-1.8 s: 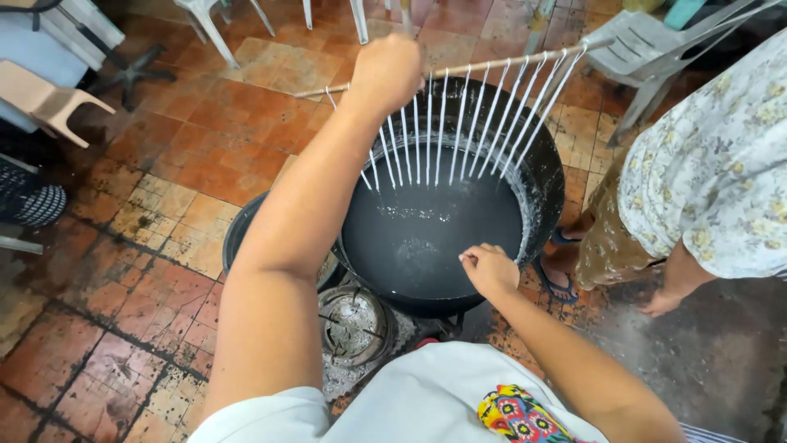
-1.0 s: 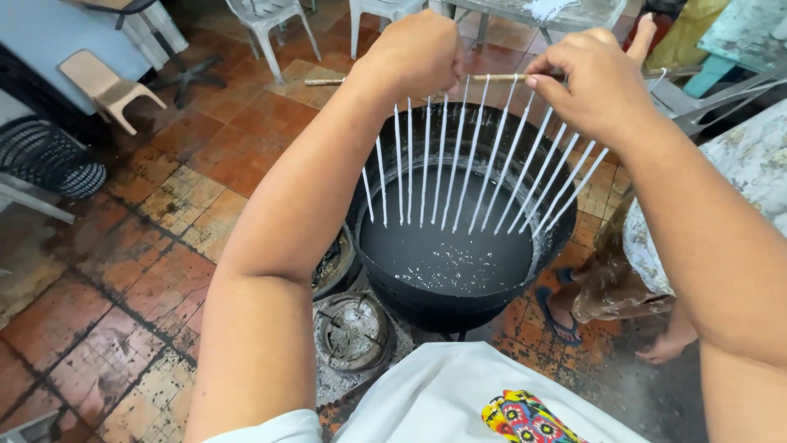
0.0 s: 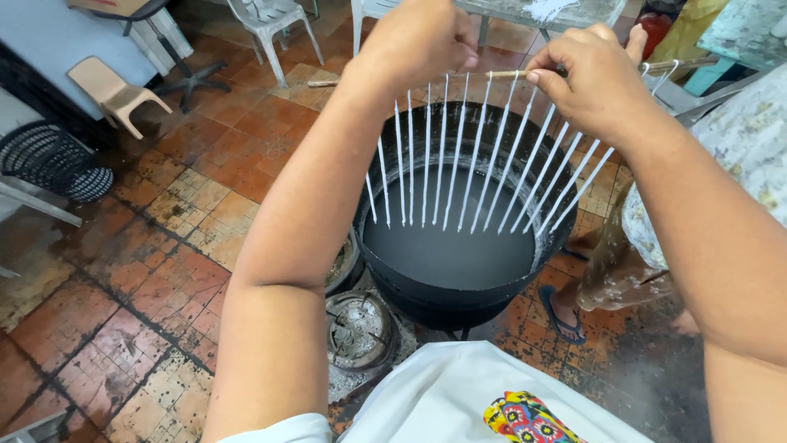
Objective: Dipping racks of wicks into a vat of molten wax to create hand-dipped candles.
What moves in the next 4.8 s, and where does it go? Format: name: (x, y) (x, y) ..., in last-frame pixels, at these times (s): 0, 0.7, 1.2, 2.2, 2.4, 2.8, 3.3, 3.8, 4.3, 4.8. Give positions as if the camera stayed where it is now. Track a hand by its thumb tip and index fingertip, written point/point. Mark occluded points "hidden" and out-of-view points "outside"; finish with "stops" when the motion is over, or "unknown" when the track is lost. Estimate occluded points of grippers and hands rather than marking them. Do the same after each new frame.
wooden rod with white wicks: (489, 129) (490, 124) (490, 125) (457, 207) (456, 223) (449, 230) (451, 225) (462, 185) (467, 179) (469, 174)
left hand: (468, 62)/(466, 66) (407, 72)/(410, 81) (394, 74)/(395, 77) (433, 189)/(433, 186) (430, 201)/(429, 199) (427, 224)/(432, 226) (427, 218)/(430, 219) (420, 156)/(420, 171) (426, 144)/(422, 148) (429, 128)/(429, 136)
right hand: (532, 74)/(534, 81) (548, 67)/(551, 76) (552, 69)/(555, 78) (512, 184)/(532, 145) (560, 237)/(584, 211) (589, 368)/(607, 362) (584, 351)/(597, 342) (540, 365)/(530, 377) (576, 393)/(567, 383) (580, 440)/(569, 434)

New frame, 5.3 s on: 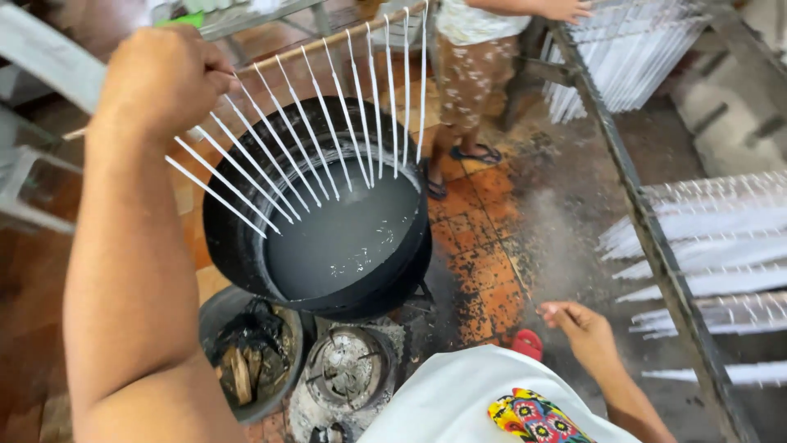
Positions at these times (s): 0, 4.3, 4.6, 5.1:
wooden rod with white wicks: (307, 117) outside outside outside
left hand: (231, 80)/(228, 80) outside outside (692, 348)/(697, 345)
right hand: (553, 311)/(543, 312) outside outside outside

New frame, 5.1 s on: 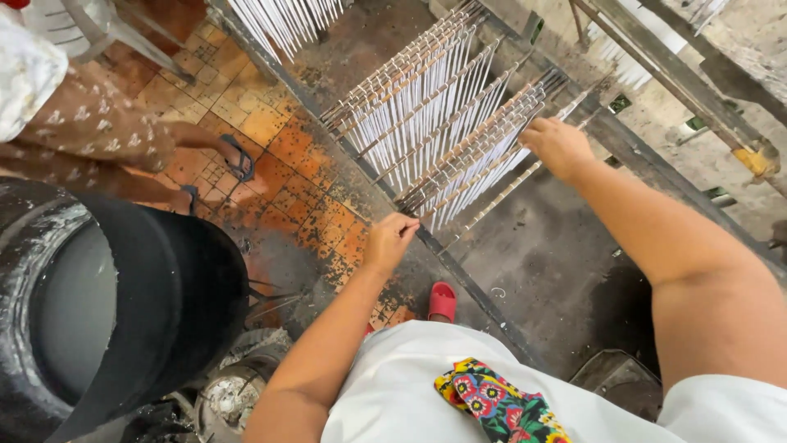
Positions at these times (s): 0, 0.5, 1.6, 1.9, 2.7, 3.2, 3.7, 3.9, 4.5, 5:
wooden rod with white wicks: (482, 175) (480, 177) (477, 172) (497, 161) (497, 161) hidden hidden hidden hidden hidden
wooden rod with thin white wicks: (516, 183) (516, 183) (516, 183) (522, 174) (535, 182) (521, 158) (126, 298) outside outside outside
left hand: (418, 228)/(419, 224) (420, 229)/(419, 228) (424, 225)/(418, 219) (452, 247)/(445, 232) (446, 231)/(444, 231) (314, 185)/(305, 193) outside outside outside outside
right hand: (520, 146)/(523, 142) (513, 149)/(515, 147) (507, 147)/(508, 144) (527, 157)/(525, 153) (651, 237)/(653, 229) (778, 214)/(768, 209) (424, 219)/(438, 156) (164, 234)/(169, 195) outside outside

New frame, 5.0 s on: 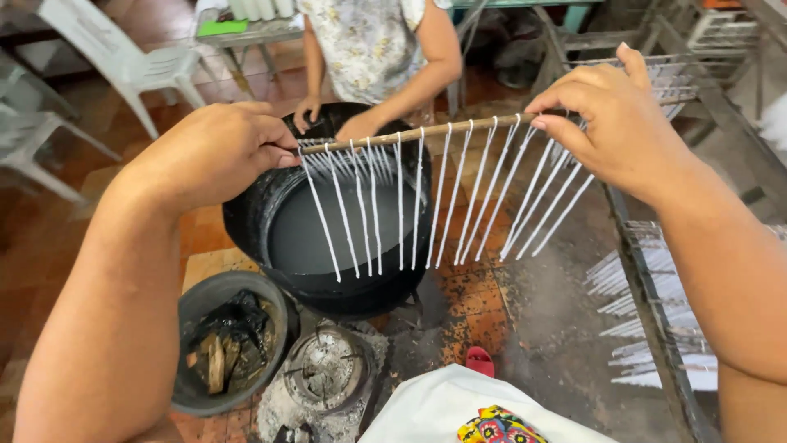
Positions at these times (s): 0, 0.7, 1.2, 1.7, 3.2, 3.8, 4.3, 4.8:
wooden rod with thin white wicks: (424, 178) (456, 132) (464, 123) (471, 118) (391, 70) (334, 69) (340, 94) (352, 176)
left hand: (291, 153)/(288, 160) (357, 98)/(354, 82) (398, 95)/(393, 102) (418, 53)/(422, 68) (297, 53)/(306, 54) (255, 49)/(259, 49) (268, 93)/(265, 80) (320, 182)/(316, 181)
right hand: (538, 121)/(532, 118) (527, 64)/(522, 62) (526, 45)/(522, 46) (526, 41)/(523, 41) unknown

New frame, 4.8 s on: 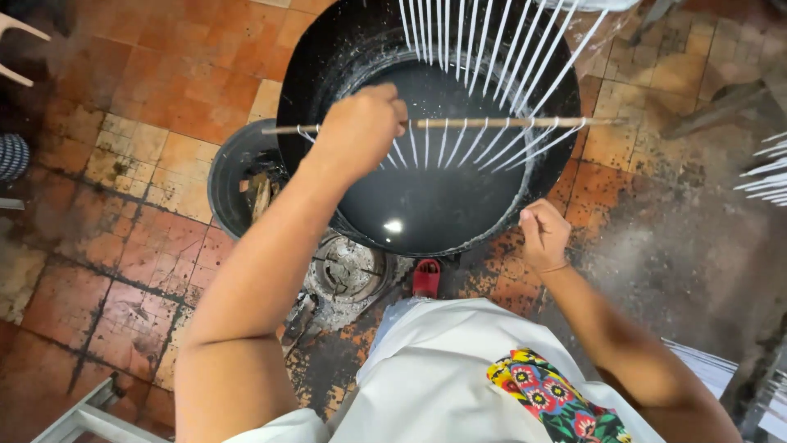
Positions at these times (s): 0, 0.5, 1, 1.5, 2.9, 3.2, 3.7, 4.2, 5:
wooden rod with thin white wicks: (443, 135) (427, 168) (431, 147) (434, 150) (423, 120) (419, 104) (414, 104) (397, 84) (413, 102)
left hand: (397, 130)/(392, 128) (402, 158)/(397, 154) (414, 131)/(413, 131) (412, 143)/(414, 148) (376, 68)/(367, 66) (344, 28)/(343, 44) (316, 25)/(318, 38) outside (298, 30)/(307, 28)
right hand: (525, 210)/(521, 227) (499, 188)/(505, 208) (487, 192)/(501, 211) (491, 186)/(502, 207) (527, 59)/(529, 45) (531, 21)/(535, 11) (539, 7)/(544, 8) outside outside

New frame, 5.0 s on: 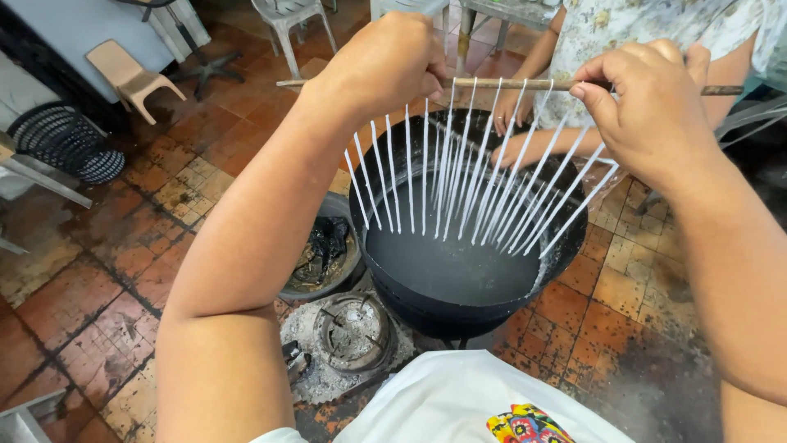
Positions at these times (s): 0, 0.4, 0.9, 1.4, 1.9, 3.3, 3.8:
wooden rod with thin white wicks: (480, 141) (474, 148) (466, 162) (455, 229) (453, 241) (479, 186) (476, 171)
left hand: (427, 85)/(431, 85) (460, 97)/(455, 97) (456, 122)/(451, 122) (444, 216)/(439, 210) (448, 231)/(445, 231) (465, 154)/(452, 154) (454, 125)/(450, 129)
right hand: (576, 84)/(582, 93) (563, 99)/(567, 105) (543, 130)/(548, 131) (547, 223)/(552, 202) (483, 277)/(490, 282) (484, 308)/(483, 309) (484, 307)/(479, 308)

